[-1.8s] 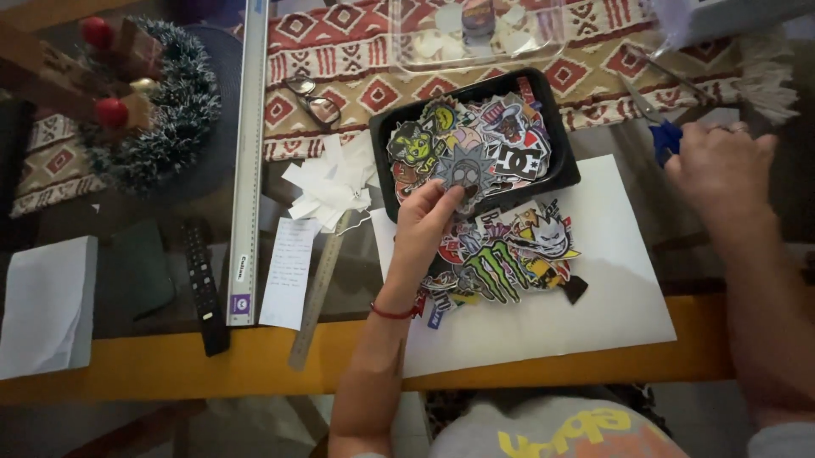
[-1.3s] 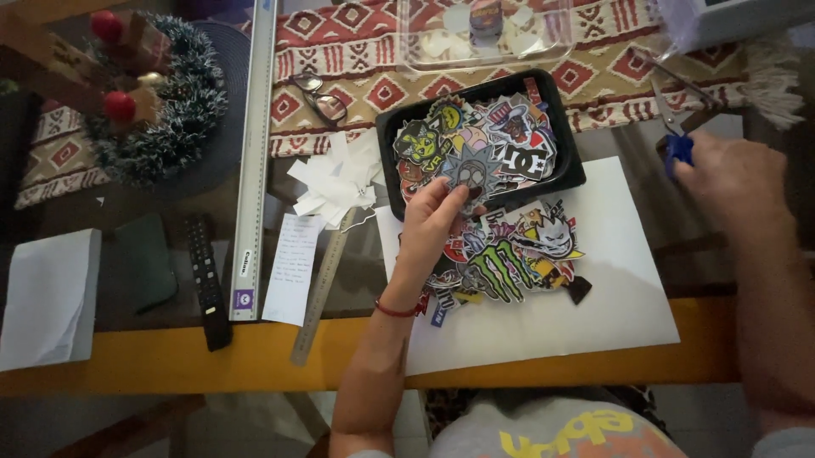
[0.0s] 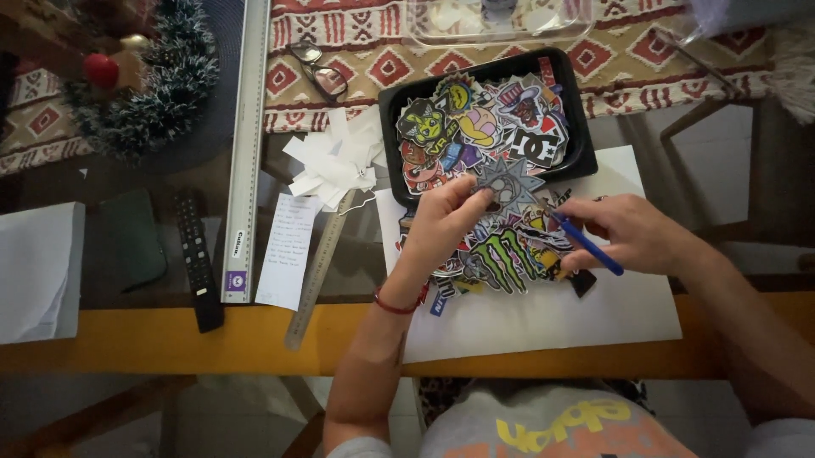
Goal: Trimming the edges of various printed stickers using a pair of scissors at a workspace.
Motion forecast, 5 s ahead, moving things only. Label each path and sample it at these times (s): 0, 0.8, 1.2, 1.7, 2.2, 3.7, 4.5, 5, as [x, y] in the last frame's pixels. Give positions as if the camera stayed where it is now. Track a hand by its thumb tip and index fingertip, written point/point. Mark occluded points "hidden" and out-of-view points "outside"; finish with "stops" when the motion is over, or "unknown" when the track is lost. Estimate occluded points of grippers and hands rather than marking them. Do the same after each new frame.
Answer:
grey spiky-haired cartoon face sticker: [507, 187] [508, 190] [523, 193] [541, 206] [543, 205] [543, 210] [532, 221] [487, 200]
blue-handled scissors: [564, 224] [563, 224] [567, 223] [575, 227] [566, 227] [588, 207] [574, 208] [542, 250]
left hand: [489, 194]/[479, 215] [491, 197]/[485, 215] [506, 209]/[516, 215] [537, 225]/[528, 261] [547, 228]/[529, 273] [535, 231]/[522, 264] [514, 214]/[520, 217] [475, 192]/[477, 192]
right hand: [561, 267]/[555, 230] [562, 268]/[560, 243] [571, 264]/[554, 238] [559, 262]/[554, 252] [551, 260]/[546, 252] [560, 253]/[572, 243] [552, 243]/[566, 255] [531, 306]/[535, 276]

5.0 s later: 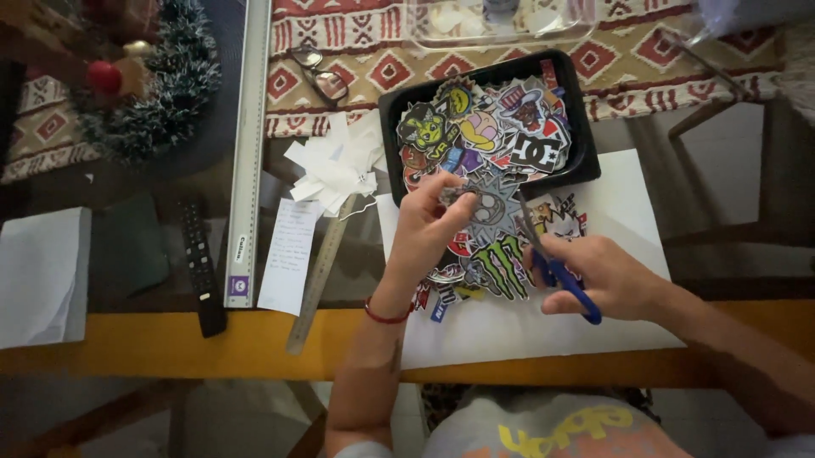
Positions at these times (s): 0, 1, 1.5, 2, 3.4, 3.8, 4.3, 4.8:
grey spiky-haired cartoon face sticker: [488, 206] [491, 209] [492, 206] [492, 205] [524, 216] [520, 218] [536, 246] [533, 246]
blue-handled scissors: [544, 256] [540, 256] [538, 254] [539, 253] [571, 247] [570, 249] [574, 246] [580, 222]
left hand: [475, 198]/[477, 198] [479, 203]/[479, 198] [478, 204]/[479, 199] [478, 204]/[481, 197] [506, 222]/[508, 230] [503, 223]/[486, 236] [515, 249]/[509, 251] [509, 248]/[525, 245]
right hand: [532, 314]/[537, 282] [531, 310]/[536, 280] [526, 307]/[539, 283] [525, 301]/[540, 283] [560, 294]/[551, 273] [570, 292]/[546, 260] [581, 290]/[552, 272] [581, 271]/[545, 239]

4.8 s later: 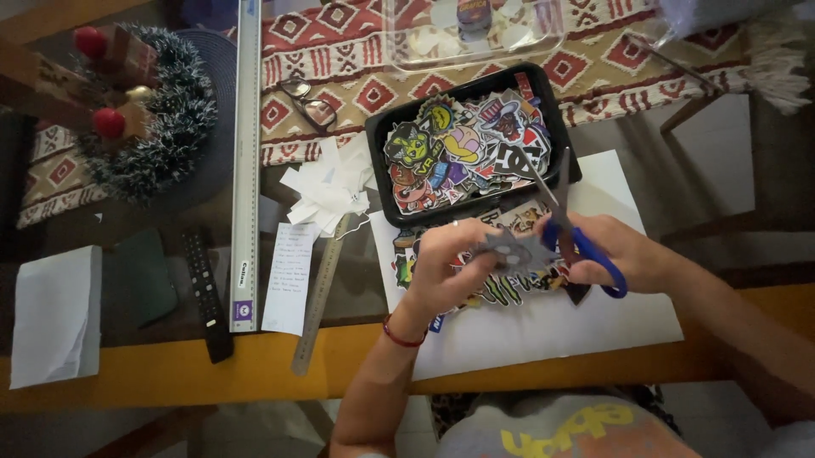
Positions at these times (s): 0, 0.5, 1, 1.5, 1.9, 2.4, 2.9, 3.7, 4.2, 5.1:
grey spiky-haired cartoon face sticker: [516, 251] [503, 230] [505, 234] [506, 241] [519, 235] [526, 232] [527, 233] [531, 235] [533, 233] [534, 261]
blue-handled scissors: [563, 224] [556, 247] [559, 259] [556, 260] [555, 248] [554, 245] [553, 246] [549, 249] [550, 245] [575, 216]
left hand: [493, 255]/[508, 250] [487, 233]/[477, 249] [488, 236]/[475, 251] [484, 241]/[468, 255] [506, 245]/[497, 259] [513, 243]/[507, 265] [512, 242]/[507, 264] [519, 245]/[511, 264] [520, 244]/[512, 265] [514, 269]/[493, 278]
right hand: [566, 272]/[533, 243] [560, 294]/[536, 264] [561, 304]/[543, 280] [560, 304]/[545, 279] [547, 287]/[550, 281] [539, 286]/[543, 281] [535, 287]/[541, 287] [532, 277]/[549, 289] [527, 277]/[556, 284] [555, 243]/[556, 243]

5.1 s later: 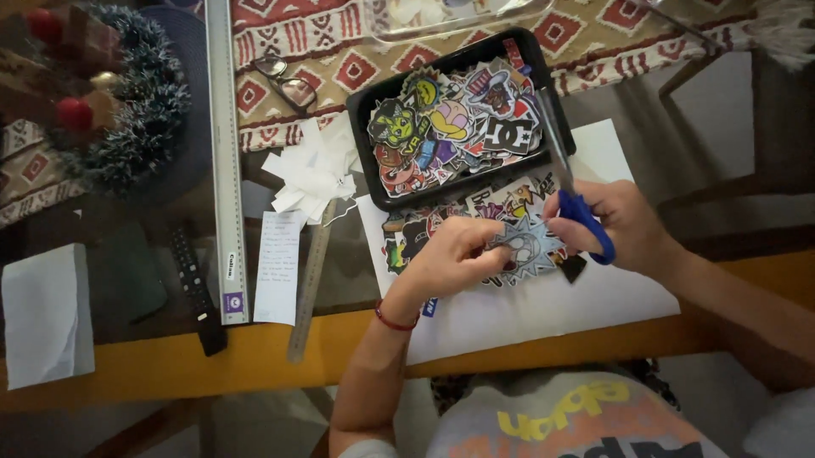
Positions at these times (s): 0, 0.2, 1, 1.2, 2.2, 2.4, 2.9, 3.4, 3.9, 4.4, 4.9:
grey spiky-haired cartoon face sticker: [526, 244] [523, 240] [506, 221] [517, 219] [457, 209] [456, 207] [454, 206] [456, 204] [452, 201] stops
blue-handled scissors: [568, 195] [567, 194] [560, 203] [576, 200] [518, 251] stops
left hand: [505, 253]/[484, 264] [505, 248]/[492, 260] [494, 214]/[499, 218] [515, 244]/[515, 180] [469, 215]/[462, 218] [470, 215]/[463, 212] [471, 215]/[462, 218] [471, 216]/[462, 217] [469, 217]/[459, 219] [466, 216]/[452, 228] [463, 216]/[451, 229]
right hand: [548, 224]/[549, 224] [546, 225]/[547, 226] [537, 229]/[545, 231] [543, 221]/[552, 234] [509, 307]/[519, 275] [513, 304]/[519, 274] [510, 303]/[518, 277] [513, 304]/[518, 279] [515, 303]/[528, 278] stops

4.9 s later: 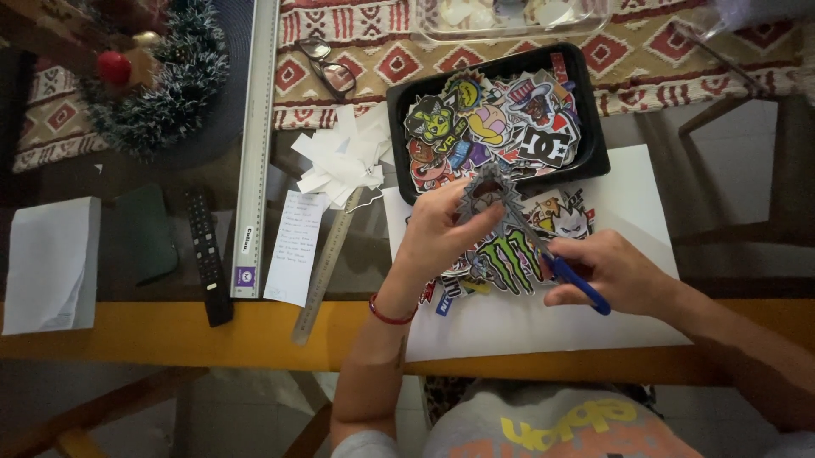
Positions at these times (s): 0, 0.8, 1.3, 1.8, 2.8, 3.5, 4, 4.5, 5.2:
grey spiky-haired cartoon face sticker: [490, 195] [521, 215] [548, 226] [553, 229] [551, 227] [492, 217] [493, 211] stops
blue-handled scissors: [549, 256] [561, 250] [576, 241] [579, 243] [578, 228] [549, 264] stops
left hand: [502, 214]/[487, 226] [533, 230]/[527, 237] [551, 235]/[548, 265] [556, 239]/[532, 281] [545, 227]/[539, 243] [500, 219]/[486, 226] [500, 215]/[466, 226] [501, 213]/[468, 227] [494, 208]/[484, 220]
right hand: [541, 303]/[552, 285] [558, 305]/[553, 282] [574, 305]/[571, 286] [578, 306]/[578, 287] [551, 256]/[571, 264] [548, 320]/[552, 288] [546, 316]/[537, 285] [546, 315]/[535, 285] [538, 315]/[551, 293]

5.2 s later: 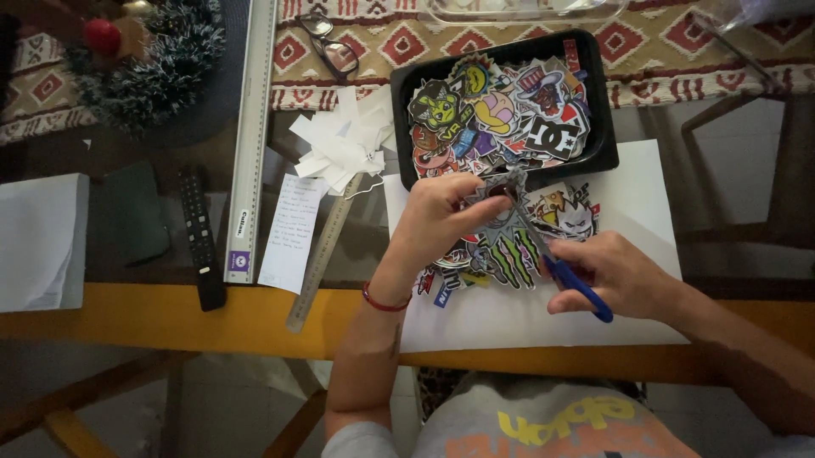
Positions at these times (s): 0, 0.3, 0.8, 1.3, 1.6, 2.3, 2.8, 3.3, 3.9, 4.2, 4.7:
grey spiky-haired cartoon face sticker: [499, 200] [499, 198] [501, 199] [556, 231] [557, 233] [562, 223] [570, 222] [569, 210] [568, 216] [573, 212] [521, 164]
blue-handled scissors: [549, 257] [549, 257] [549, 254] [573, 248] [574, 250] [585, 229] [629, 197] [619, 206] [625, 196] [627, 195] [755, 110]
left hand: [502, 200]/[490, 212] [502, 200]/[492, 210] [507, 203]/[497, 217] [554, 237]/[542, 246] [554, 237]/[544, 250] [559, 227]/[547, 241] [562, 241]/[563, 243] [542, 216]/[545, 218] [568, 252]/[549, 234] [553, 236]/[555, 230] [512, 190]/[518, 191]
right hand: [541, 311]/[555, 289] [540, 312]/[556, 289] [539, 309]/[554, 287] [562, 304]/[565, 284] [567, 308]/[564, 290] [565, 281]/[577, 278] [599, 221]/[591, 225] [581, 226]/[600, 246] [587, 215]/[592, 222] [591, 214]/[596, 224] [698, 139]/[731, 124]

